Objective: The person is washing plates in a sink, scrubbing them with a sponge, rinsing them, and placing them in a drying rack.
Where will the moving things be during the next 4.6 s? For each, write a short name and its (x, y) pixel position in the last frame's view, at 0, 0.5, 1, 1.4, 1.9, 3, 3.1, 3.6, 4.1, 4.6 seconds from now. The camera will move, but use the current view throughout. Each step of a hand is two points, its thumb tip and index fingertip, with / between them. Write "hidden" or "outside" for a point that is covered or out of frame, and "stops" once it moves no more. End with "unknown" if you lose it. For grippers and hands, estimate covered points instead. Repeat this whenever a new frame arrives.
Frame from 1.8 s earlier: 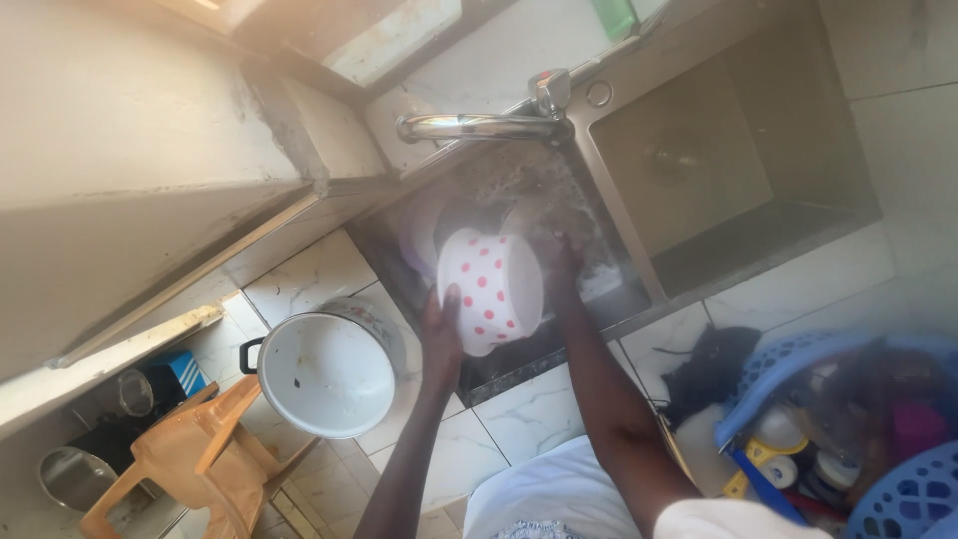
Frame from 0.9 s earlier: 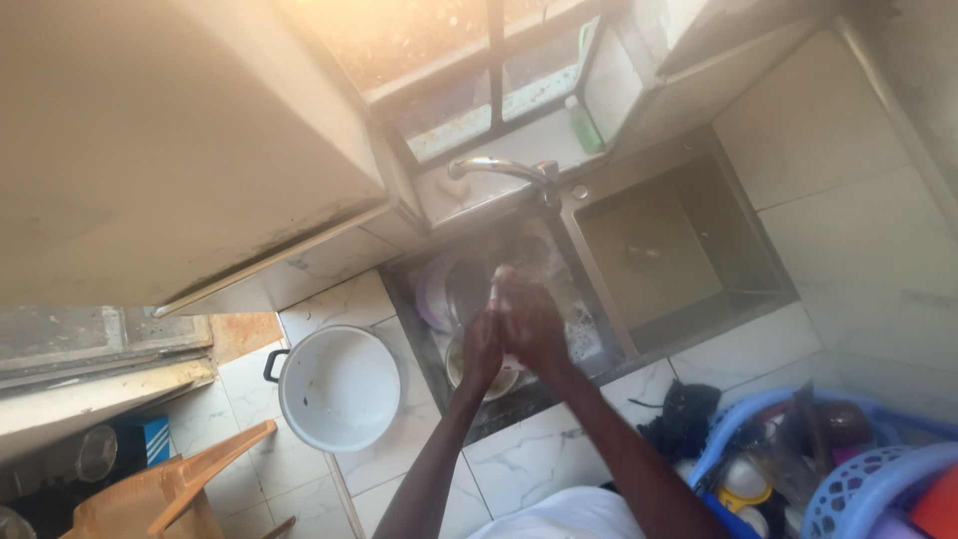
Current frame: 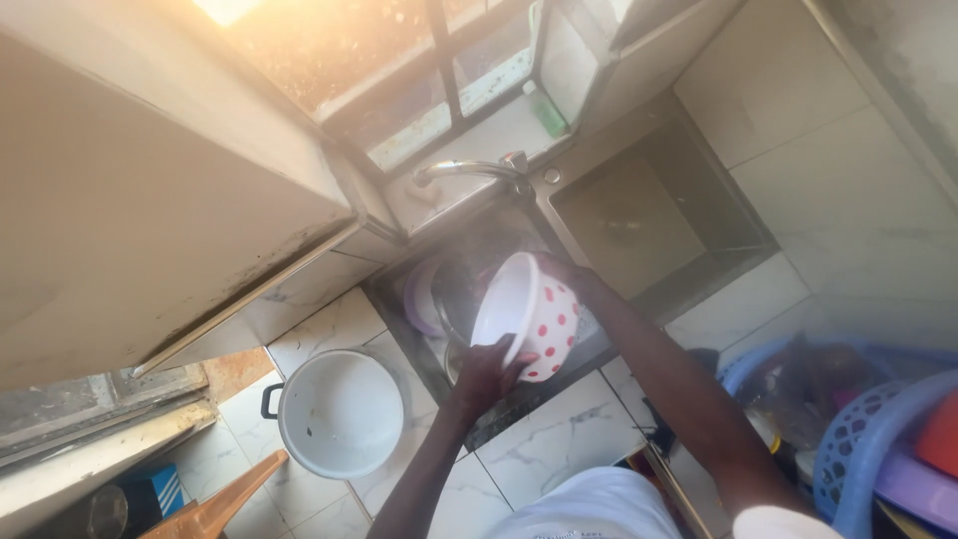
white bowl with red polka dots: (525, 317) (492, 339) (496, 362) (479, 319) (492, 341) (458, 324) (453, 329) (497, 298) (527, 274) (491, 278)
left hand: (532, 360)/(520, 335) (503, 327)/(493, 311) (489, 344)/(488, 357) (436, 311)/(443, 305) (452, 316)/(467, 318) (432, 327)/(434, 313) (426, 320)/(429, 318) (479, 295)/(480, 296) (534, 297)/(524, 298) (481, 317)/(478, 308)
right hand: (513, 268)/(508, 257) (479, 326)/(473, 299) (516, 284)/(496, 273) (530, 304)/(533, 289) (485, 292)/(481, 271) (535, 312)/(530, 301) (527, 271)/(513, 274) (465, 306)/(459, 315) (516, 311)/(528, 282) (518, 272)/(518, 260)

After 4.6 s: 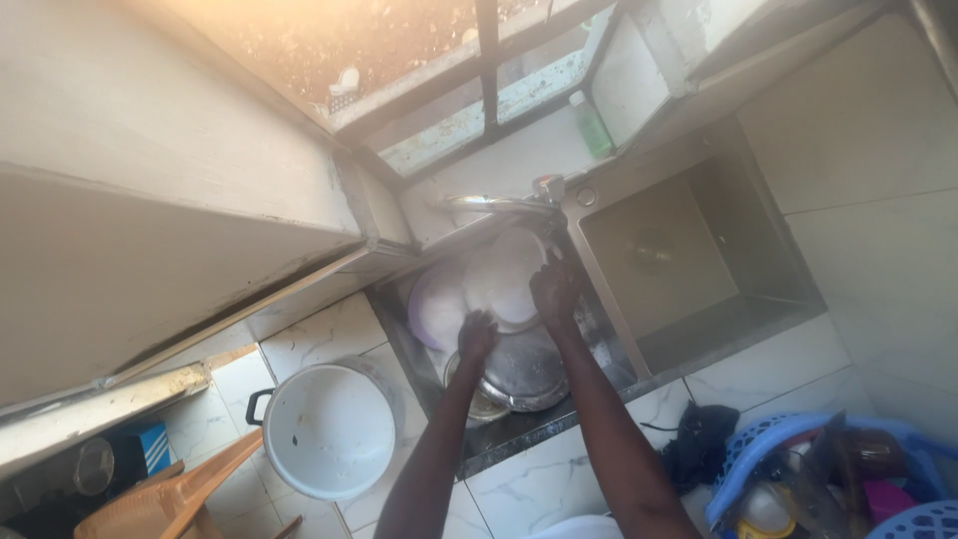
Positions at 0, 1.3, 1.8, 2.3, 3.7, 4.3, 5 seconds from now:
white bowl with red polka dots: (509, 279) (500, 336) (497, 343) (491, 308) (523, 322) (514, 308) (509, 310)
dark red sponge: hidden (480, 309) (481, 317) (478, 360) (448, 344) (503, 367) (553, 388)
left hand: (493, 318)/(491, 308) (459, 326)/(446, 305) (469, 306)/(461, 294) (445, 283)/(445, 282) (438, 357)/(424, 306) (472, 333)/(463, 324) (482, 342)/(510, 326)
right hand: (539, 275)/(540, 262) (494, 335)/(487, 322) (477, 345)/(469, 330) (471, 349)/(462, 340) (443, 333)/(442, 318) (465, 320)/(457, 348) (541, 349)/(540, 354)

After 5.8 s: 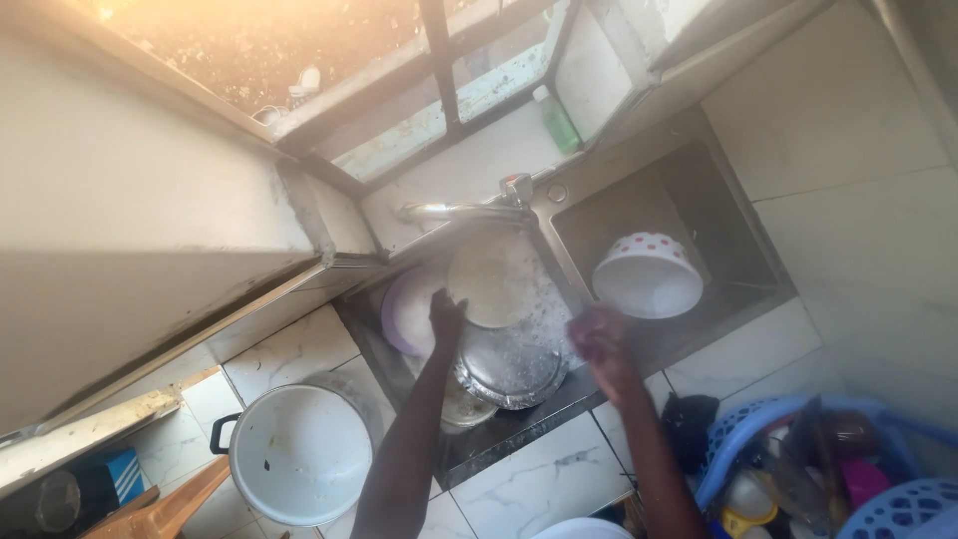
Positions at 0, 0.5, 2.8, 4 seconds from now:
white pot lid with black knob: (491, 277) (476, 258) outside outside
dark red sponge: (587, 331) hidden (425, 351) (468, 337)
left hand: (465, 296)/(444, 284) (456, 322)/(442, 306) (438, 374)/(419, 354) (354, 389)/(359, 358)
right hand: (579, 326)/(592, 304) (491, 297)/(490, 280) (422, 358)/(428, 346) (459, 332)/(464, 323)

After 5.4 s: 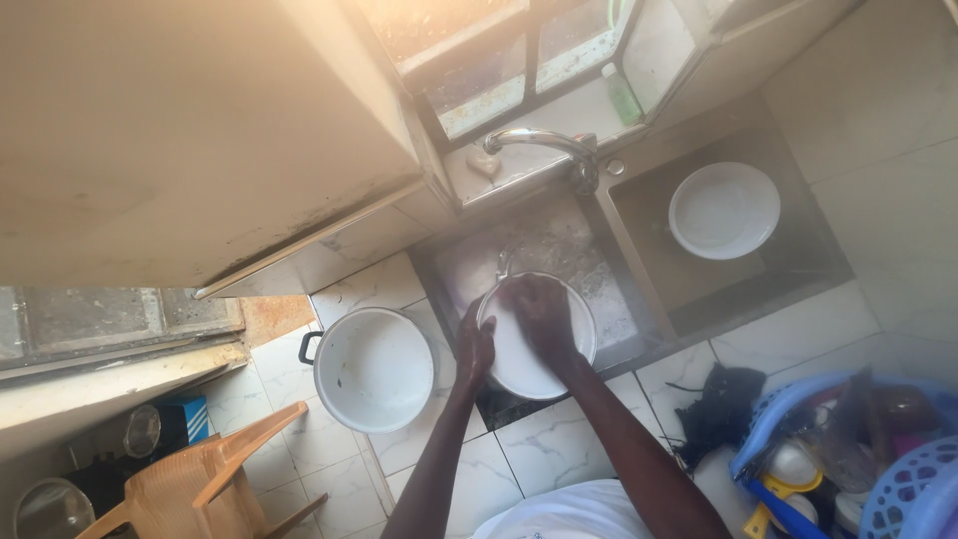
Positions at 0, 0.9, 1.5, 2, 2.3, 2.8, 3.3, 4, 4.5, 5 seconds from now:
white pot lid with black knob: (536, 335) (532, 338) (505, 309) (496, 309) (506, 299) (545, 292) (545, 318) (547, 315) (550, 326) (521, 319)
dark red sponge: (516, 296) (531, 292) (580, 266) (548, 276) (529, 281) (486, 320) (516, 303) (520, 327) (519, 317) (588, 275)
left hand: (490, 314)/(488, 292) (489, 311)/(494, 297) (470, 296)/(462, 285) (458, 299)/(450, 295) (470, 290)/(458, 292) (512, 312)/(508, 285) (521, 320)/(505, 300) (512, 330)/(511, 305) (512, 309)/(504, 292) (492, 325)/(472, 301)
right hand: (512, 290)/(511, 295) (511, 303)/(514, 303) (601, 272)/(594, 269) (600, 275)/(594, 255) (537, 276)/(534, 269) (490, 309)/(482, 304) (527, 307)/(523, 296) (512, 333)/(514, 329) (518, 331)/(510, 327) (585, 266)/(583, 267)

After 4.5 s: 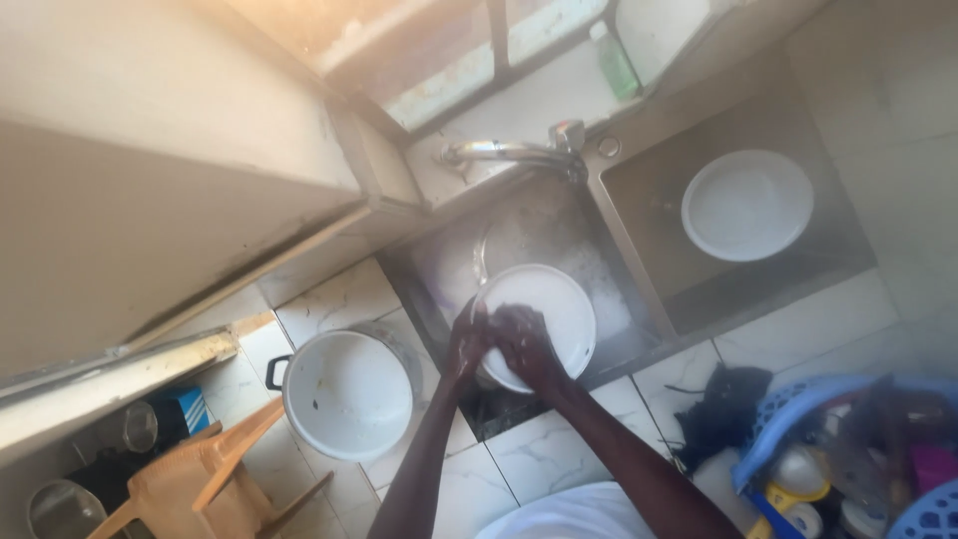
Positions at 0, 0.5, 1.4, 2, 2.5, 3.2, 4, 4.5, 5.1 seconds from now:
white pot lid with black knob: (534, 326) (504, 315) (523, 279) (514, 282) (516, 288) (508, 255) (495, 275) (513, 309) (490, 293)
dark red sponge: (500, 322) (576, 261) (441, 315) (529, 294) (584, 280) (492, 242) (532, 237) (555, 271) (535, 224)
left hand: (492, 311)/(484, 290) (473, 324)/(451, 298) (469, 317)/(482, 295) (477, 286)/(477, 275) (502, 295)/(479, 278) (461, 284)/(479, 292) (446, 301)/(458, 300) (483, 314)/(470, 284) (485, 294)/(458, 288)
right hand: (498, 339)/(491, 333) (573, 251)/(570, 252) (436, 307)/(443, 319) (522, 327)/(528, 301) (594, 261)/(577, 262) (469, 265)/(470, 240) (525, 226)/(521, 228) (551, 252)/(540, 267) (568, 216)/(547, 199)

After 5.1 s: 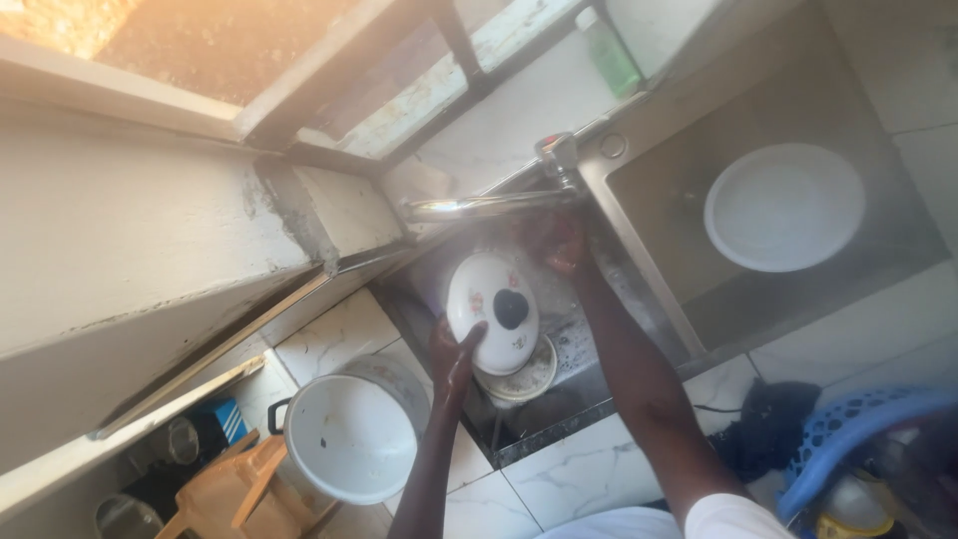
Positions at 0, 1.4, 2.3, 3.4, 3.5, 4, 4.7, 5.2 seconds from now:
white pot lid with black knob: (494, 313) (505, 298) (505, 301) (509, 297) (507, 296) (509, 304) (499, 303) (511, 277)
dark red sponge: (536, 235) (553, 259) hidden (482, 305) (486, 304) (494, 269) (486, 285) hidden
left hand: (487, 317)/(461, 308) (472, 312)/(469, 319) (474, 312)/(470, 322) (470, 309)/(469, 310) (472, 314)/(471, 315) (487, 324)/(466, 320) (465, 314)/(465, 310) (519, 289)/(511, 293)
right hand: (572, 222)/(546, 207) (543, 260)/(542, 243) (536, 308)/(531, 303) (506, 322)/(489, 320) (498, 335)/(485, 320) (484, 276)/(480, 250) (478, 306)/(477, 303) (518, 335)/(534, 288)

